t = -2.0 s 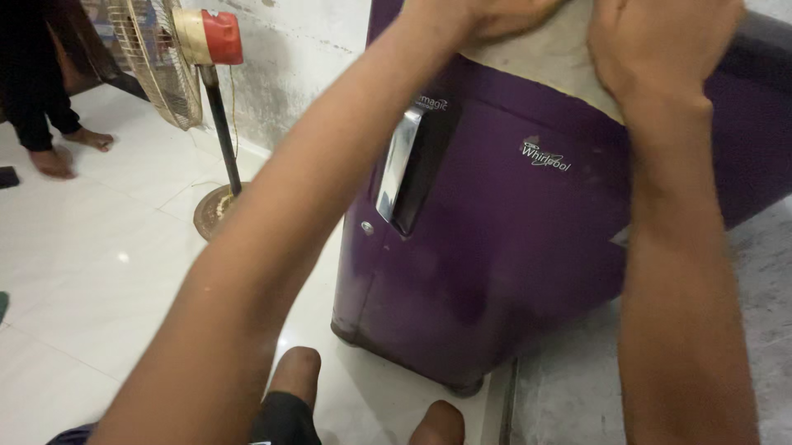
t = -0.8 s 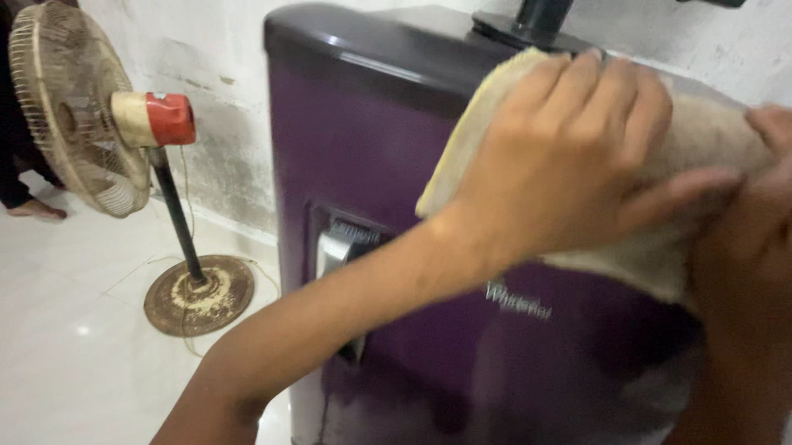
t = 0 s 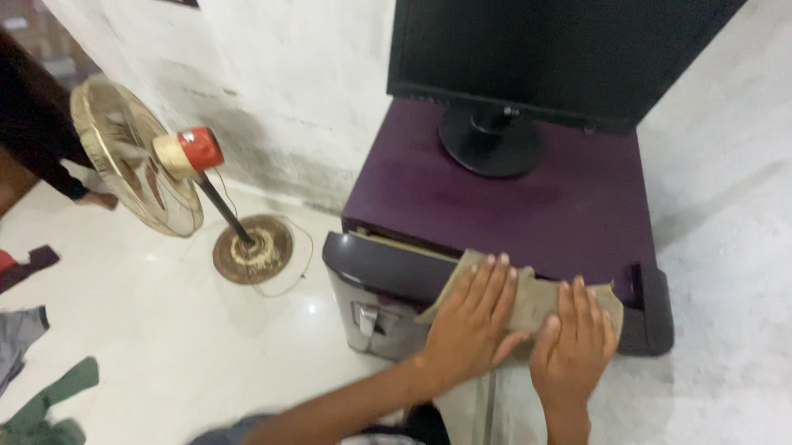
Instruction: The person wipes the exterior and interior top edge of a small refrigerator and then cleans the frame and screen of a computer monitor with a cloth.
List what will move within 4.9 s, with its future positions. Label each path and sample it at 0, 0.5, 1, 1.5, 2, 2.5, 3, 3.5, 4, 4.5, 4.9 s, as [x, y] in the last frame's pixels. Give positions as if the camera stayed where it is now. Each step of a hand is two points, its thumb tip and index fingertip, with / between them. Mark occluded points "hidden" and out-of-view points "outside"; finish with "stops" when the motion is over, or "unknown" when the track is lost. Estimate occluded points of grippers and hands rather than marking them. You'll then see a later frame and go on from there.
beige cleaning cloth: [530, 302] [542, 315] [555, 294] [527, 261] [453, 212] [411, 199] [482, 224] [574, 215] [586, 179] hidden hidden
left hand: [525, 335]/[509, 273] [544, 296]/[522, 244] [541, 309]/[526, 245] [500, 289]/[519, 256] [419, 220]/[447, 194] [372, 207]/[397, 179] [453, 233]/[483, 208] [557, 234]/[574, 203] [580, 198]/[587, 172] [591, 163]/[587, 157] [592, 146]/[594, 135]
right hand: [557, 318]/[565, 286] [562, 288]/[578, 254] [583, 282]/[597, 247] [526, 264]/[556, 245] [445, 215]/[486, 194] [386, 207]/[426, 177] [468, 238]/[513, 203] [572, 226]/[596, 204] [588, 185]/[606, 170] [581, 158]/[599, 132] [585, 138]/[598, 118]

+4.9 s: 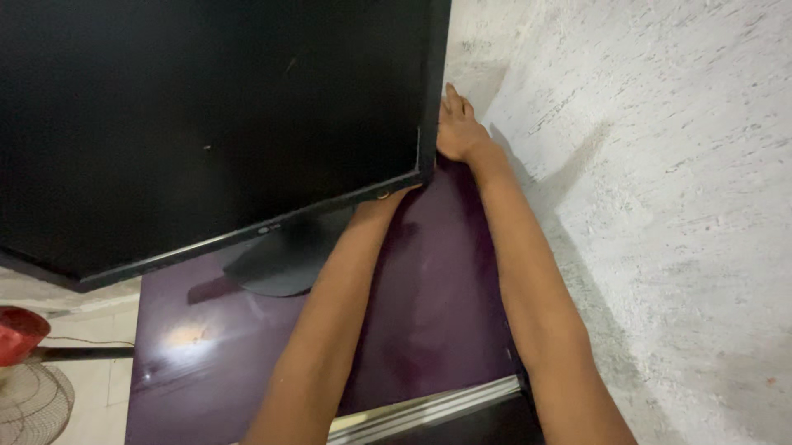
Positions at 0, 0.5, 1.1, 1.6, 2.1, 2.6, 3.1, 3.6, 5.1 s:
beige cleaning cloth: hidden hidden hidden [460, 204] [446, 257] [331, 337] [204, 379] [225, 387] [501, 329]
purple refrigerator door: [464, 423] [464, 423] [464, 423] [464, 423] [464, 423] [464, 423] [464, 423] [464, 423] outside
left hand: [427, 144]/[427, 126] [431, 146]/[432, 124] [433, 186]/[426, 172] [443, 227]/[452, 191] [412, 284]/[435, 249] [282, 366]/[318, 330] [155, 425]/[183, 388] [186, 419]/[205, 392] [486, 334]/[497, 324]
right hand: [427, 124]/[435, 92] [431, 131]/[434, 104] [437, 166]/[451, 136] [458, 207]/[485, 182] [438, 264]/[479, 244] [335, 348]/[378, 308] [200, 395]/[235, 334] [233, 414]/[246, 363] [440, 400]/[441, 409]

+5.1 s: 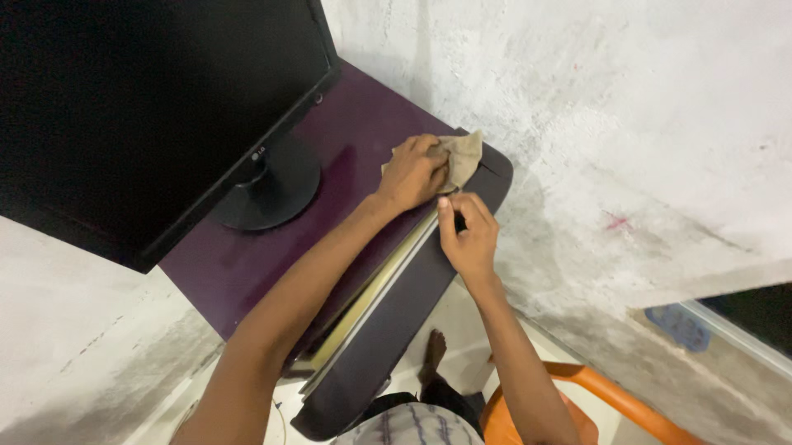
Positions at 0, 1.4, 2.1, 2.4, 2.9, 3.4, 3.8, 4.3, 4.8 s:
beige cleaning cloth: [448, 161] [470, 163] [457, 150] [462, 158] [469, 168] [473, 171] [468, 170] [453, 293] [502, 333]
purple refrigerator door: [408, 297] [421, 298] [418, 293] [413, 299] [453, 300] [509, 303] [525, 297] [550, 308] [555, 311]
left hand: [442, 171]/[444, 161] [452, 176]/[456, 163] [451, 166]/[451, 155] [454, 174]/[457, 166] [464, 178]/[461, 168] [470, 172]/[458, 168] [469, 174]/[449, 161] [477, 280]/[465, 273] [499, 340]/[509, 327]
right hand: [443, 199]/[448, 208] [456, 198]/[455, 209] [455, 192]/[455, 200] [380, 272]/[393, 273] [352, 381]/[376, 379] [450, 436]/[463, 398] [467, 425]/[488, 415] outside/[561, 442] [579, 431]/[585, 426]

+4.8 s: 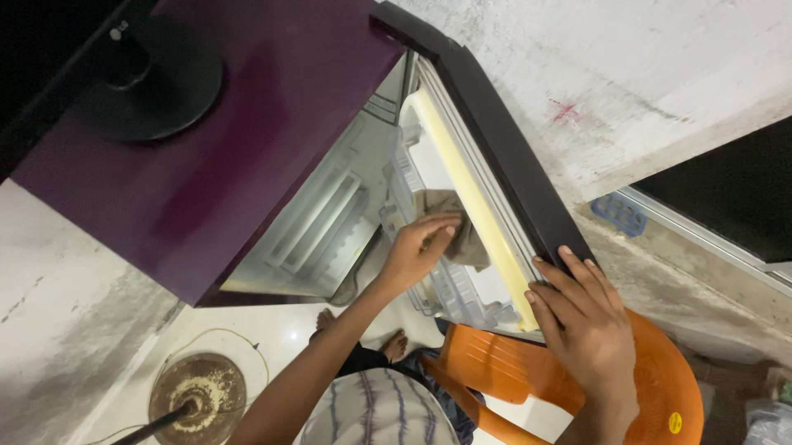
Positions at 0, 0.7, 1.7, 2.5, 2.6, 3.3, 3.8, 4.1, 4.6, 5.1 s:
beige cleaning cloth: [452, 226] [433, 216] [418, 161] [430, 174] [432, 187] [456, 262] [440, 236] [427, 185] [412, 155] [433, 203]
purple refrigerator door: [501, 198] [506, 211] [502, 224] [504, 207] [504, 210] [499, 203] [497, 212] [505, 217] stops
left hand: [450, 233]/[458, 220] [411, 177]/[394, 154] [405, 183]/[394, 160] [407, 174]/[394, 158] [408, 173]/[394, 156] [404, 175]/[392, 159] [402, 182]/[389, 161] stops
right hand: [531, 293]/[535, 288] [446, 250]/[457, 225] [418, 180]/[423, 155] [431, 200]/[426, 179] [434, 209]/[430, 189] [443, 282]/[450, 273] [418, 251]/[437, 240] [412, 200]/[419, 186] [412, 177]/[412, 156] [432, 226]/[435, 207]

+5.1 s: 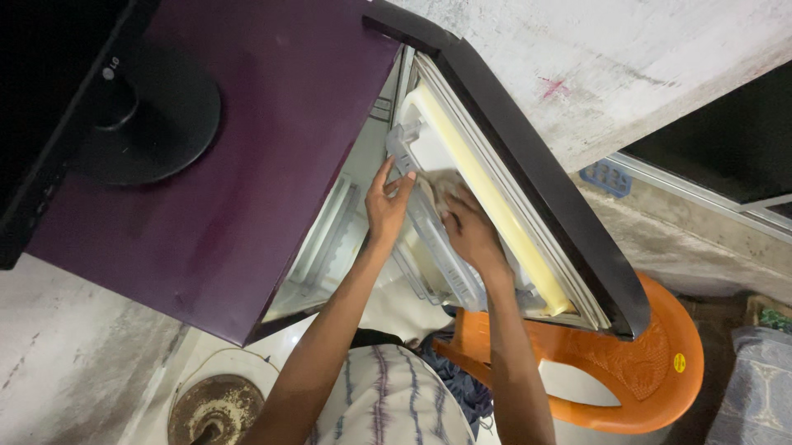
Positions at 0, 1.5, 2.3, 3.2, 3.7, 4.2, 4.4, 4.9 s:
beige cleaning cloth: [443, 192] [587, 317] [377, 338] [330, 322] [349, 203] [368, 93] [277, 86] outside
purple refrigerator door: [514, 192] [513, 208] [335, 218] [253, 196] [158, 106] stops
black LG computer monitor: [56, 93] [56, 93] [56, 93] [56, 93] [56, 93] [56, 93] [56, 93] outside
left hand: [413, 179]/[393, 158] [410, 345]/[411, 330] [239, 371]/[240, 357] [137, 341]/[152, 329] [37, 322]/[61, 303] outside/[3, 307] outside outside
right hand: [446, 215]/[445, 195] [619, 293]/[596, 267] [420, 339]/[418, 309] [380, 300]/[364, 284] [397, 187]/[368, 169] [401, 71]/[359, 40] [294, 76]/[264, 38] outside

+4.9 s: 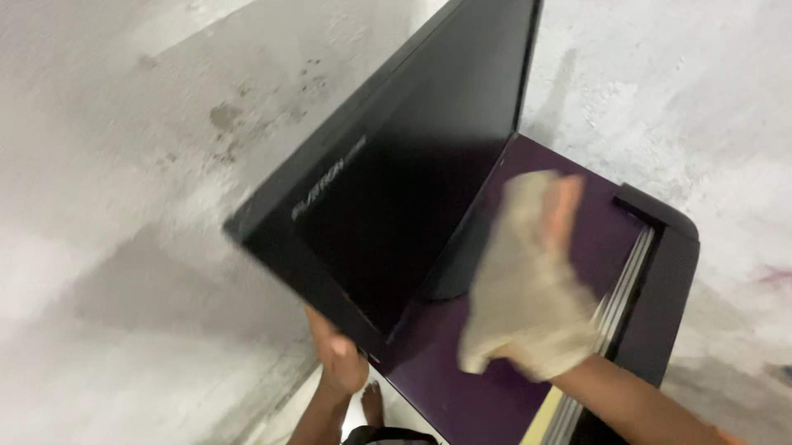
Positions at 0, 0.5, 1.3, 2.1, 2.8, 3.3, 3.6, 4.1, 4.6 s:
beige cleaning cloth: [526, 278] [408, 283] [484, 147] [488, 187] [450, 244] [424, 253] [415, 253] [439, 236] [617, 160]
black LG computer monitor: [402, 179] [398, 201] [368, 205] [375, 193] [383, 167] [420, 136] [459, 126] [464, 127] [479, 133]
left hand: [352, 338]/[329, 285] [373, 360]/[377, 328] [369, 366]/[360, 332] [366, 353]/[360, 344] [348, 321]/[319, 255] [300, 273]/[295, 206] [302, 259]/[306, 192] [290, 237]/[304, 184] [294, 245]/[306, 184]
right hand: [437, 356]/[426, 264] [374, 400]/[368, 306] [474, 103]/[523, 47] [505, 158]/[534, 133] [437, 245]/[474, 186] [381, 276]/[393, 227] [359, 270]/[360, 226] [397, 246]/[402, 210] [602, 138]/[711, 75]

